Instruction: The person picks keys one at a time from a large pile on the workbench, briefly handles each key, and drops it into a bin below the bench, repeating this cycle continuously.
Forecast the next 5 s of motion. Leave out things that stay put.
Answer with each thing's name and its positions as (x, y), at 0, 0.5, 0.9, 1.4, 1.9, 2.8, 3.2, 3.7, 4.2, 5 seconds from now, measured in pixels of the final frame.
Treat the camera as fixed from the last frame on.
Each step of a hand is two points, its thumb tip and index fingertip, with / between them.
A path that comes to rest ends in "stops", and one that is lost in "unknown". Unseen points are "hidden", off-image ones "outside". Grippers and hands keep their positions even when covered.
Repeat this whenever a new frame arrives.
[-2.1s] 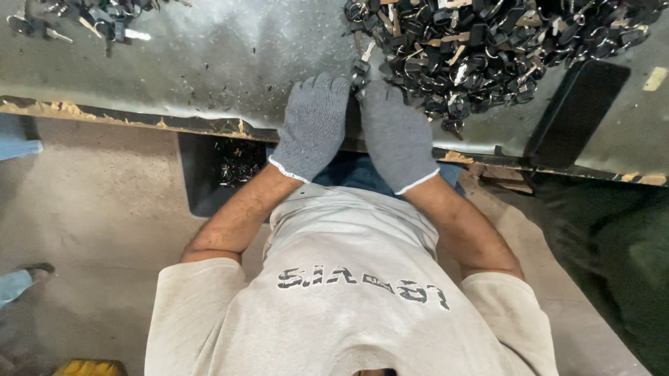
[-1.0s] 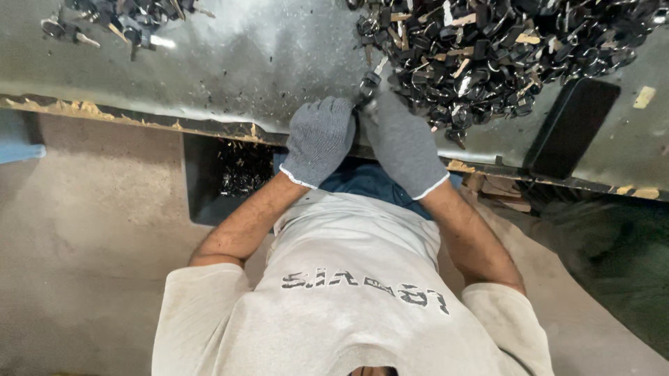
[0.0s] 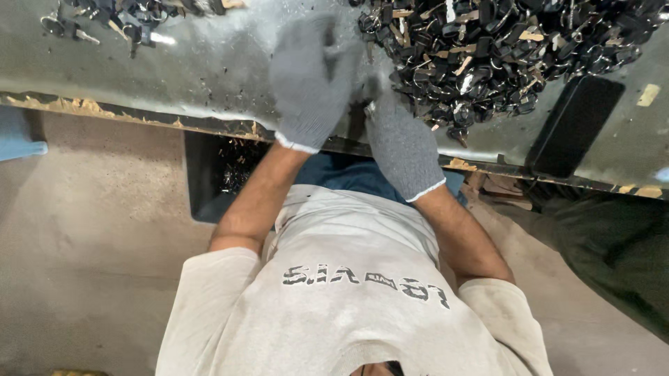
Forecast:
black-headed keys on a ring: (369, 24) (361, 61) (370, 86) (360, 85) (363, 86) (363, 97) (365, 89) (377, 88) (361, 88) (361, 90)
small metal hand tool: (370, 108) (368, 113) (382, 100) (373, 100) (363, 101) (368, 103) (369, 104) (386, 108) hidden hidden
left hand: (346, 45)/(326, 23) (353, 79)/(357, 49) (363, 104)/(360, 78) (347, 109)/(347, 97) (346, 111)/(349, 90) (347, 119)/(340, 115) (355, 122)/(343, 119) (359, 90)/(366, 65) (346, 106)/(346, 91) (343, 110)/(350, 81)
right hand: (371, 121)/(386, 87) (366, 125)/(381, 103) (375, 124)/(391, 114) (371, 113)/(380, 103) (366, 114)/(371, 96) (369, 123)/(378, 113) (368, 119)/(381, 97) (377, 123)/(393, 110) (370, 115)/(378, 101) (371, 114)/(380, 110)

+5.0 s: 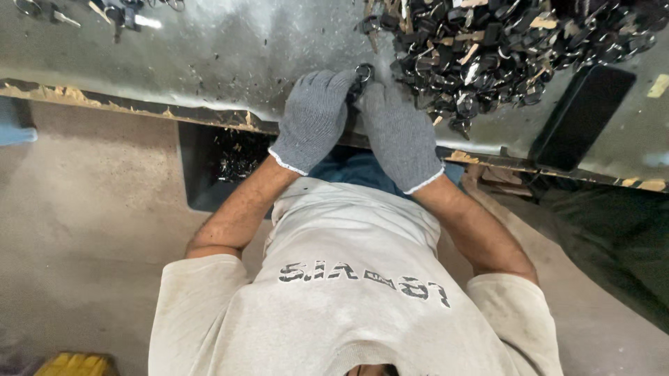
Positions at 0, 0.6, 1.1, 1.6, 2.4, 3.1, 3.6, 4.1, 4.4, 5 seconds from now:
black-headed keys on a ring: (362, 77) (365, 83) (361, 89) (360, 103) (362, 82) (359, 78) (162, 13) stops
black-headed keys on a ring: (371, 25) (371, 25) (371, 25) (371, 25) (371, 25) (371, 25) (364, 66) (355, 76) (356, 72) (363, 74)
small metal hand tool: hidden (373, 98) (382, 94) (390, 101) (373, 97) (357, 93) (384, 88) (367, 96) stops
left hand: (343, 98)/(350, 68) (347, 99)/(343, 85) (354, 113)/(349, 108) (357, 121)/(348, 114) (348, 114)/(337, 112) (335, 96)/(323, 97) (367, 82)/(359, 57) (347, 96)/(343, 84) (347, 100)/(350, 83) (348, 98)/(352, 81)
right hand: (371, 103)/(380, 99) (368, 110)/(379, 86) (373, 107)/(384, 91) (385, 114)/(393, 109) (373, 111)/(385, 95) (361, 107)/(373, 92) (374, 108)/(392, 98) (363, 111)/(382, 76) (372, 101)/(380, 89) (369, 96)/(382, 73)

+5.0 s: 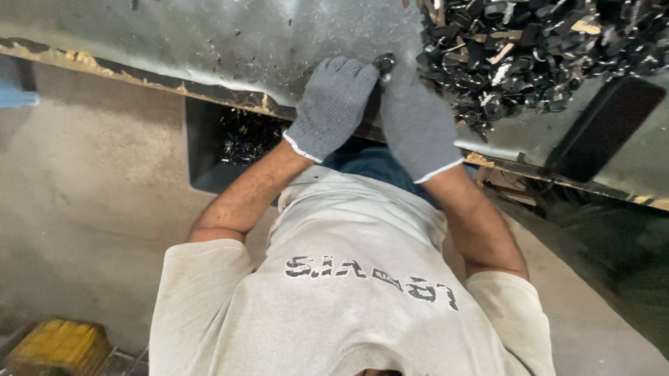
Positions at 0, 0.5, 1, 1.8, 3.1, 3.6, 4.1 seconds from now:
black-headed keys on a ring: (384, 65) (395, 67) (393, 72) (390, 80) (366, 73) (371, 82) (366, 73)
small metal hand tool: (386, 91) (386, 92) (399, 84) (401, 96) (389, 99) (397, 85) (380, 94)
left hand: (366, 89)/(371, 71) (366, 89)/(385, 63) unknown
right hand: (388, 89)/(403, 66) (389, 97)/(401, 86) (392, 97)/(412, 67) (397, 114)/(415, 89) (385, 108)/(409, 75) (382, 96)/(399, 78) (384, 105)/(398, 79)

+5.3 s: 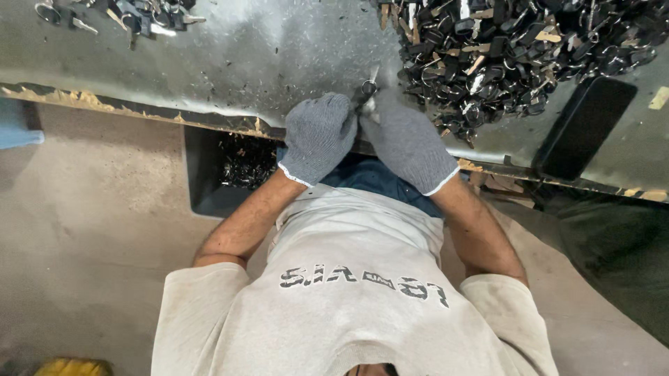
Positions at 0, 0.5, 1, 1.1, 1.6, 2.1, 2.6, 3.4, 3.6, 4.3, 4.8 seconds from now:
black-headed keys on a ring: hidden hidden outside (344, 11) (358, 76) (365, 79) (369, 76) (372, 86) (368, 98) (367, 85) (368, 80)
small metal hand tool: (369, 108) (367, 99) (369, 106) (372, 110) (373, 113) (383, 97) (375, 101) (362, 106) (369, 129) (368, 102) (380, 100)
right hand: (360, 125)/(377, 112) (369, 110)/(384, 97) (362, 120)/(373, 106) (365, 123)/(382, 106) (369, 123)/(385, 100) (366, 115)/(378, 97) (371, 112)/(386, 108) (362, 124)/(375, 107) (367, 139)/(377, 115) (360, 121)/(373, 93) (368, 116)/(382, 97)

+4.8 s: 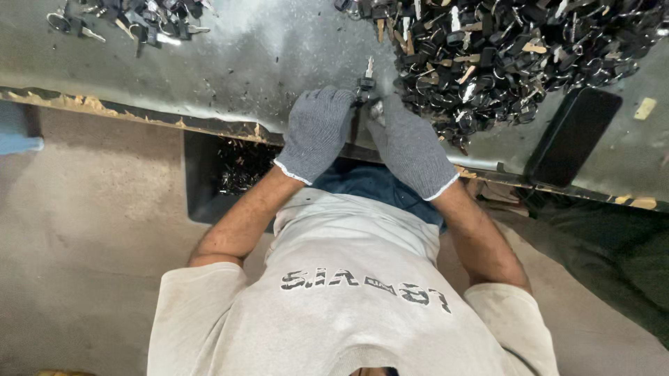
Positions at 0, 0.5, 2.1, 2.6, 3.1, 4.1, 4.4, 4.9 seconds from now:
black-headed keys on a ring: (349, 7) (349, 7) (356, 14) (358, 87) (354, 92) (356, 97) (322, 88) (349, 92)
small metal hand tool: (376, 109) hidden (365, 108) (371, 115) (364, 102) (360, 112) (357, 135) (349, 129)
left hand: (346, 112)/(350, 99) (346, 116)/(355, 92) (338, 13)/outside (354, 107)/(342, 77) (347, 110)/(347, 94) (350, 123)/(340, 120) (327, 107)/(315, 78) (342, 99)/(333, 68)
right hand: (365, 124)/(379, 106) (367, 123)/(378, 116) (364, 128)/(376, 112) (361, 123)/(379, 102) (361, 115)/(370, 95) (354, 126)/(368, 113) (357, 148)/(368, 96) (351, 143)/(363, 124)

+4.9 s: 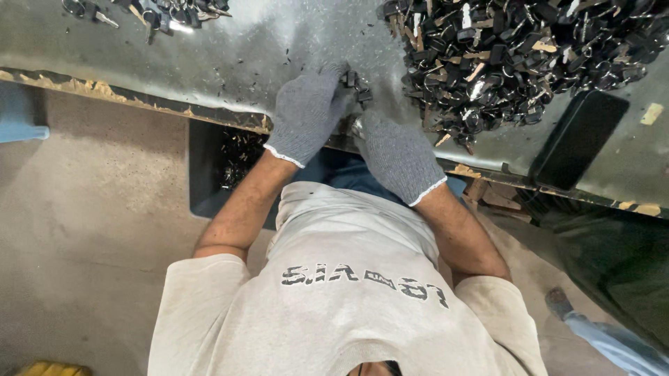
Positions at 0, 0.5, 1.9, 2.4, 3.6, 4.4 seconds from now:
black-headed keys on a ring: (356, 88) (369, 93) (365, 85) (365, 86) (369, 102) hidden
small metal hand tool: (355, 125) (377, 114) hidden (367, 99) (378, 109) hidden
left hand: (349, 96)/(341, 64) (358, 106)/(352, 84) (347, 111)/(354, 76) (350, 107)/(348, 70) (356, 124)/(349, 121) (396, 71)/(400, 55)
right hand: (357, 139)/(369, 121) (372, 126)/(387, 110) (375, 117)/(385, 111) (366, 114)/(380, 96) (369, 126)/(384, 91) (372, 137)/(384, 115)

